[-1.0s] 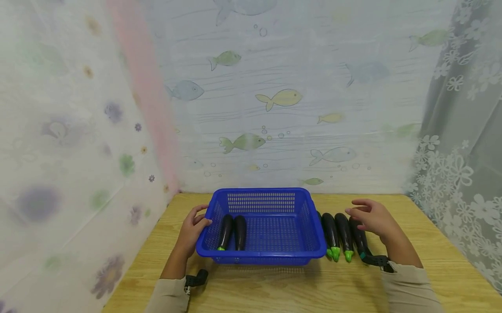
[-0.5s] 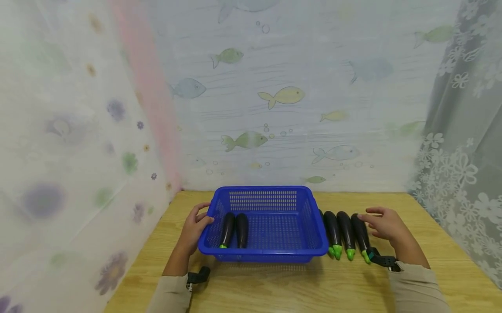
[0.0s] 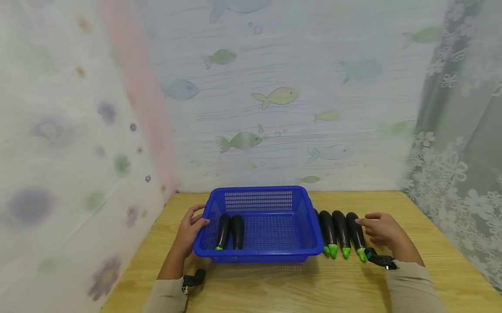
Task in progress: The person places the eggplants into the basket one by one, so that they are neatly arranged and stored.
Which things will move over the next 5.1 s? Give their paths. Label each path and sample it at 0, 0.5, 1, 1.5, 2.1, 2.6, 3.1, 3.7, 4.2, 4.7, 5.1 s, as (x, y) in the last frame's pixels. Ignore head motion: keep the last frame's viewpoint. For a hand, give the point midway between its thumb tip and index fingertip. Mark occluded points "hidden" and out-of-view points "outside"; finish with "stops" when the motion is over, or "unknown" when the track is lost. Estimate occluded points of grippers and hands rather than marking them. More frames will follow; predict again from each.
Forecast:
dark purple eggplant with green stem: (356, 234) (357, 234) (356, 235) (358, 233) (359, 224) (357, 219) (343, 214) (330, 210) (318, 210) (306, 209) (297, 210)
right hand: (359, 217) (357, 220) (355, 223) (356, 222) (359, 212) (357, 206) (342, 201) (328, 198) (315, 197) (303, 196) (293, 197)

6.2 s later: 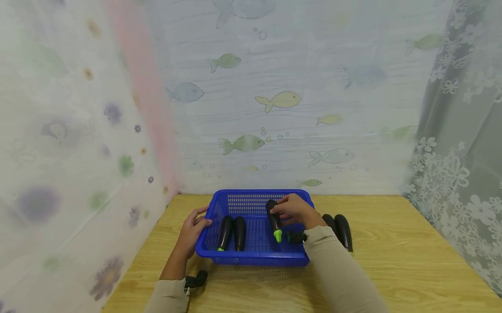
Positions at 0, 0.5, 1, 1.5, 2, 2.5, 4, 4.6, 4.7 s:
dark purple eggplant with green stem: (274, 219) (267, 225) (260, 229) (256, 230) (253, 231) stops
right hand: (271, 207) (265, 213) (259, 220) (255, 223) (255, 224) (254, 221) (255, 211) (266, 200) (270, 198)

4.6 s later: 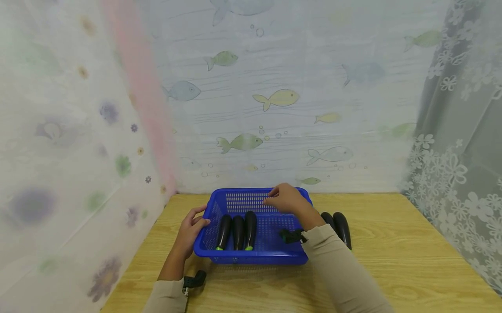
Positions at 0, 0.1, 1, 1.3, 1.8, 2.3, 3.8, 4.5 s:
right hand: (265, 199) (268, 197) (307, 198) (325, 199) (343, 204) (347, 212) (344, 220) (348, 216)

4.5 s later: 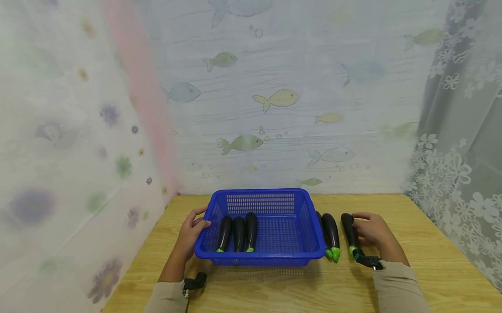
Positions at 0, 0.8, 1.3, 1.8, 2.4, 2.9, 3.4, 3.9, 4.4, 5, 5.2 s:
dark purple eggplant with green stem: (350, 235) (350, 232) (347, 221) (334, 215) (319, 208) (308, 208) (296, 209) (281, 213) (275, 219) (272, 226) (270, 228)
right hand: (350, 218) (348, 216) (345, 205) (333, 200) (318, 195) (306, 195) (294, 195) (279, 198) (272, 205) (269, 213) (268, 215)

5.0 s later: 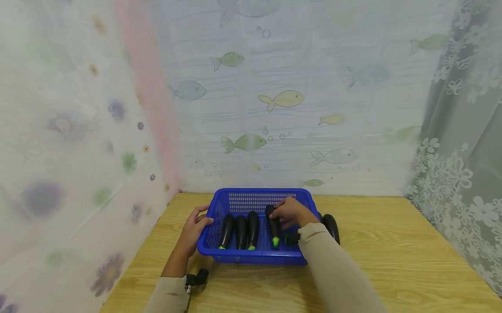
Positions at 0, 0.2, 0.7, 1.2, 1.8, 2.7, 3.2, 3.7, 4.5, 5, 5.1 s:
right hand: (271, 212) (270, 214) (267, 217) (265, 219) (266, 219) (269, 206) (270, 197) (279, 193) (303, 198) (323, 202) (326, 203)

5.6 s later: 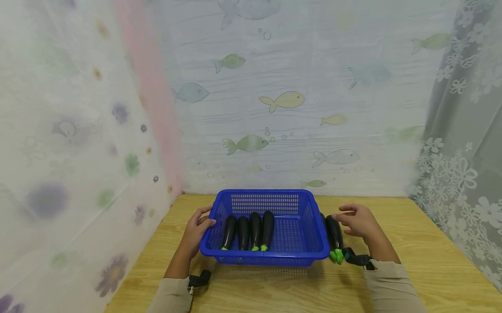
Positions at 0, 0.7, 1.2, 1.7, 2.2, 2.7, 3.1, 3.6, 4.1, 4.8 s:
dark purple eggplant with green stem: (335, 237) (335, 236) (336, 236) (337, 234) (340, 228) (340, 222) (340, 215) (327, 209) (315, 210) (298, 212)
right hand: (333, 212) (333, 222) (333, 223) (336, 222) (337, 216) (338, 208) (338, 199) (326, 194) (314, 196) (297, 197)

